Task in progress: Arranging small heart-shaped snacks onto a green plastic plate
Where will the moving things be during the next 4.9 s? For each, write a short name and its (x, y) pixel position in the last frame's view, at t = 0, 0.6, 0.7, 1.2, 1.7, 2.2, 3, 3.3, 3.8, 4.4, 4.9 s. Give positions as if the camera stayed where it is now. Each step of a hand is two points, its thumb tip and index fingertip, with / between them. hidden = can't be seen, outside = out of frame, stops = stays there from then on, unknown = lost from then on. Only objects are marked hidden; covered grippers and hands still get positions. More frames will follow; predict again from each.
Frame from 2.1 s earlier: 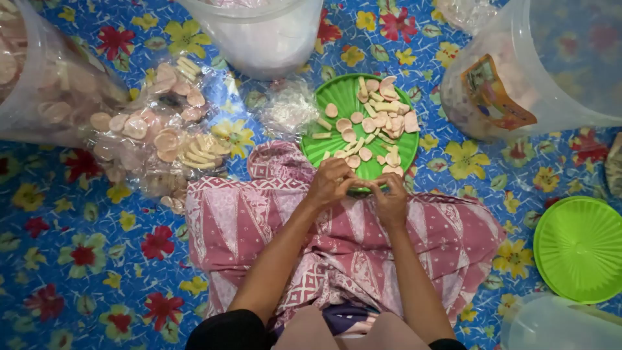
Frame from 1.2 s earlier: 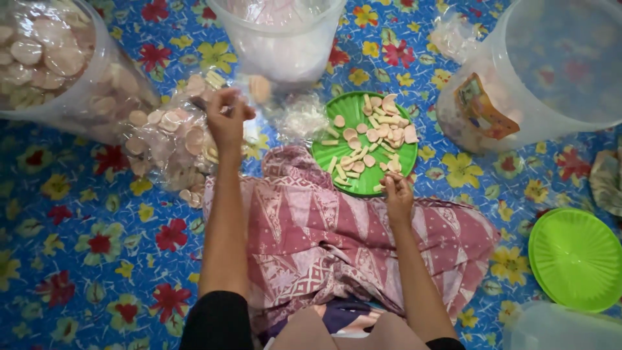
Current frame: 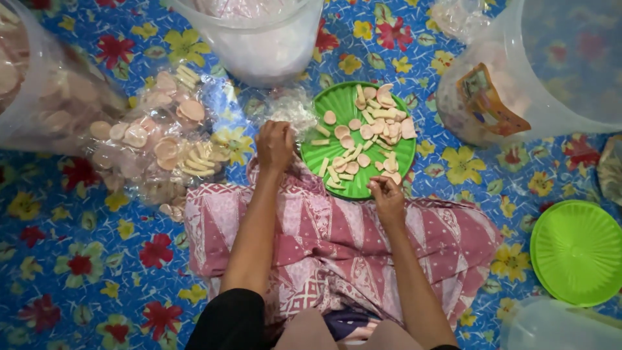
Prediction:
small clear bag of snacks: hidden (279, 127) (290, 133) (340, 174) (344, 183) (354, 183) (356, 180) (357, 188) stops
left hand: (290, 131)/(289, 127) (279, 128)/(278, 121) (290, 135)/(286, 126) (338, 179)/(336, 167) (338, 185)/(336, 169) (340, 178)/(346, 171) (345, 168)/(343, 162) (362, 187)/(357, 182) (351, 185)/(349, 182) (346, 189)/(347, 182) (351, 195)/(351, 170)
right hand: (371, 182)/(371, 178) (370, 183)/(371, 177) (369, 183)/(371, 176) (365, 195)/(362, 188) (377, 186)/(375, 187) (381, 184)/(377, 175) (367, 182)/(367, 180) (359, 190)/(359, 187) (360, 188)/(363, 186) (363, 198)/(363, 190) (361, 193)/(364, 183)

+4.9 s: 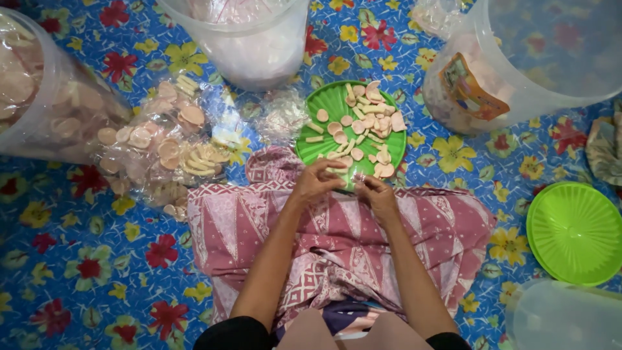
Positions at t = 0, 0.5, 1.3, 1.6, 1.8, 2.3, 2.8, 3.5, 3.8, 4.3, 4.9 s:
small clear bag of snacks: (351, 179) (346, 177) (330, 145) (346, 164) (353, 172) (350, 180) (350, 179) (350, 175) (340, 159) (325, 145) (344, 162)
round pink cracker: (340, 137) (340, 137) (341, 138) (359, 166) (361, 174) (354, 181) hidden hidden hidden hidden hidden
round pink cracker: (334, 127) (334, 127) (334, 127) (334, 127) (334, 127) (334, 127) (334, 127) (334, 127) (334, 127) (334, 130) (359, 170)
left hand: (345, 185)/(344, 162) (344, 180)/(344, 168) (326, 152)/(322, 144) (338, 162)/(337, 154) (345, 172)/(346, 164) (342, 183)/(343, 175) (345, 184)/(347, 170) (347, 172)/(348, 161) (333, 158)/(331, 148) (321, 146)/(318, 136) (338, 163)/(338, 152)
right hand: (355, 184)/(357, 175) (351, 182)/(347, 175) (343, 141)/(346, 135) (362, 165)/(366, 160) (364, 172)/(367, 168) (357, 179)/(359, 173) (358, 177)/(357, 171) (360, 173)/(362, 172) (350, 151)/(351, 146) (338, 136)/(334, 123) (360, 167)/(365, 164)

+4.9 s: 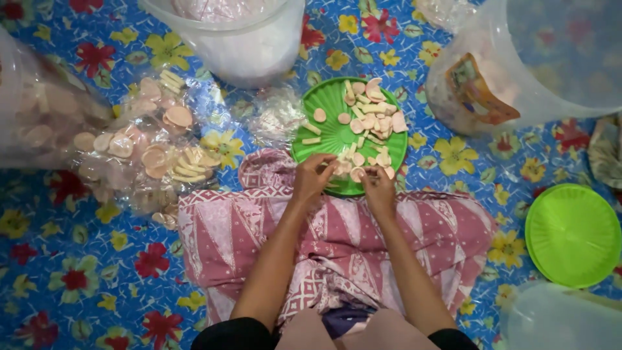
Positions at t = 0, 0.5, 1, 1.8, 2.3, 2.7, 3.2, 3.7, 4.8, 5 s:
small clear bag of snacks: (343, 168) (347, 181) (345, 180) (338, 169) (340, 170) (344, 176) (348, 184) stops
round pink cracker: (358, 159) (358, 159) (358, 159) (357, 159) (360, 172) (357, 180) hidden hidden hidden hidden
left hand: (336, 169)/(337, 158) (343, 186)/(344, 174) (344, 190)/(345, 171) (335, 170)/(333, 157) (338, 172)/(338, 159) (342, 181)/(342, 168) (344, 192)/(345, 177) (346, 191)/(346, 172) (339, 175)/(339, 159) (345, 180)/(343, 163)
right hand: (360, 171)/(364, 167) (355, 181)/(358, 175) (349, 186)/(356, 176) (360, 164)/(360, 154) (358, 169)/(363, 166) (361, 178)/(366, 173) (360, 181)/(366, 177) (355, 185)/(360, 180) (360, 177)/(365, 174) (354, 183)/(357, 181)

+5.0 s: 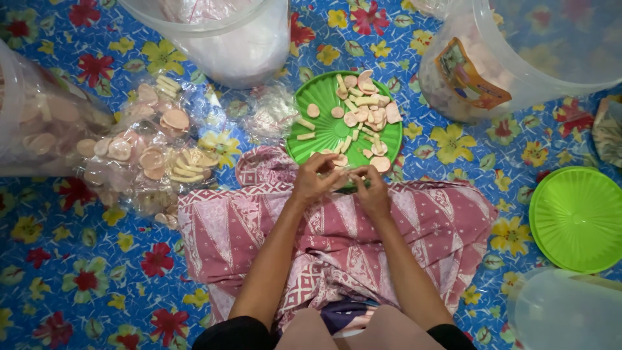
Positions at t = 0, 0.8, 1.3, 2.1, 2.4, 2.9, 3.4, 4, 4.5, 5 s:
small clear bag of snacks: (343, 178) (340, 180) (339, 176) (166, 89) stops
small clear bag of snacks: hidden hidden hidden hidden hidden hidden hidden (268, 136) (301, 150) (331, 164)
left hand: (342, 173)/(338, 156) (342, 179)/(341, 174) (338, 175)/(335, 174) (172, 111)/(166, 106) (266, 128)/(252, 114) (281, 139)/(265, 129) (281, 148)/(268, 135) (274, 141)/(270, 142) (300, 153)/(294, 151) (335, 168)/(323, 155)

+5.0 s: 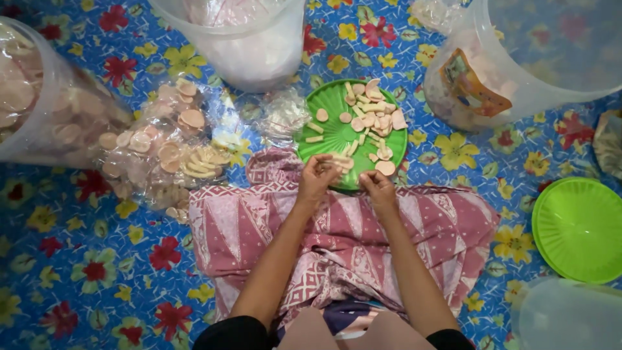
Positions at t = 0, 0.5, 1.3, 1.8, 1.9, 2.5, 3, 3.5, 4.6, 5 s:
small clear bag of snacks: (336, 165) (333, 164) (350, 179) (350, 180) (350, 181) (348, 182) (351, 185) (335, 165) (345, 180) (347, 181)
left hand: (340, 169)/(330, 157) (331, 166)/(320, 148) (349, 176)/(346, 174) (349, 184)/(344, 184) (348, 183)/(343, 183) (339, 185)/(336, 166) (345, 192)/(345, 178) (330, 162)/(326, 159) (339, 179)/(339, 173) (338, 183)/(338, 179)
right hand: (362, 175)/(362, 175) (360, 174)/(360, 171) (352, 179)/(355, 177) (359, 182)/(356, 182) (358, 184)/(353, 179) (355, 186)/(356, 178) (357, 193)/(349, 183) (357, 174)/(356, 166) (361, 177)/(362, 171) (363, 181)/(367, 176)

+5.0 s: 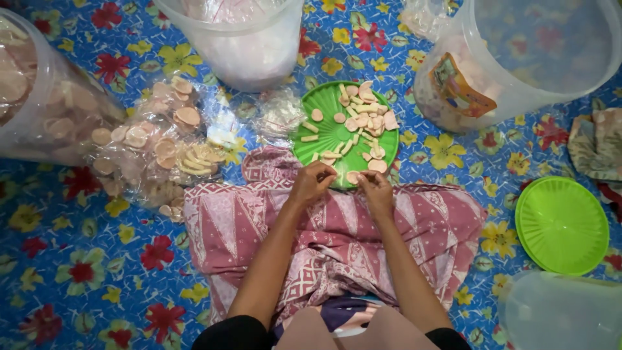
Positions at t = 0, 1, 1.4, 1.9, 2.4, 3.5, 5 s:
small clear bag of snacks: (343, 177) (345, 178) (346, 175) (348, 172) (320, 152) (337, 161) (344, 175)
left hand: (334, 179)/(335, 174) (342, 180)/(340, 166) (348, 179)/(347, 167) (346, 170)/(346, 160) (316, 148)/(310, 136) (336, 161)/(333, 148) (344, 180)/(346, 164)
right hand: (359, 177)/(362, 173) (352, 175)/(351, 170) (352, 173)/(355, 169) (355, 171)/(357, 169) (353, 165)/(355, 162) (357, 165)/(364, 162) (350, 172)/(354, 169)

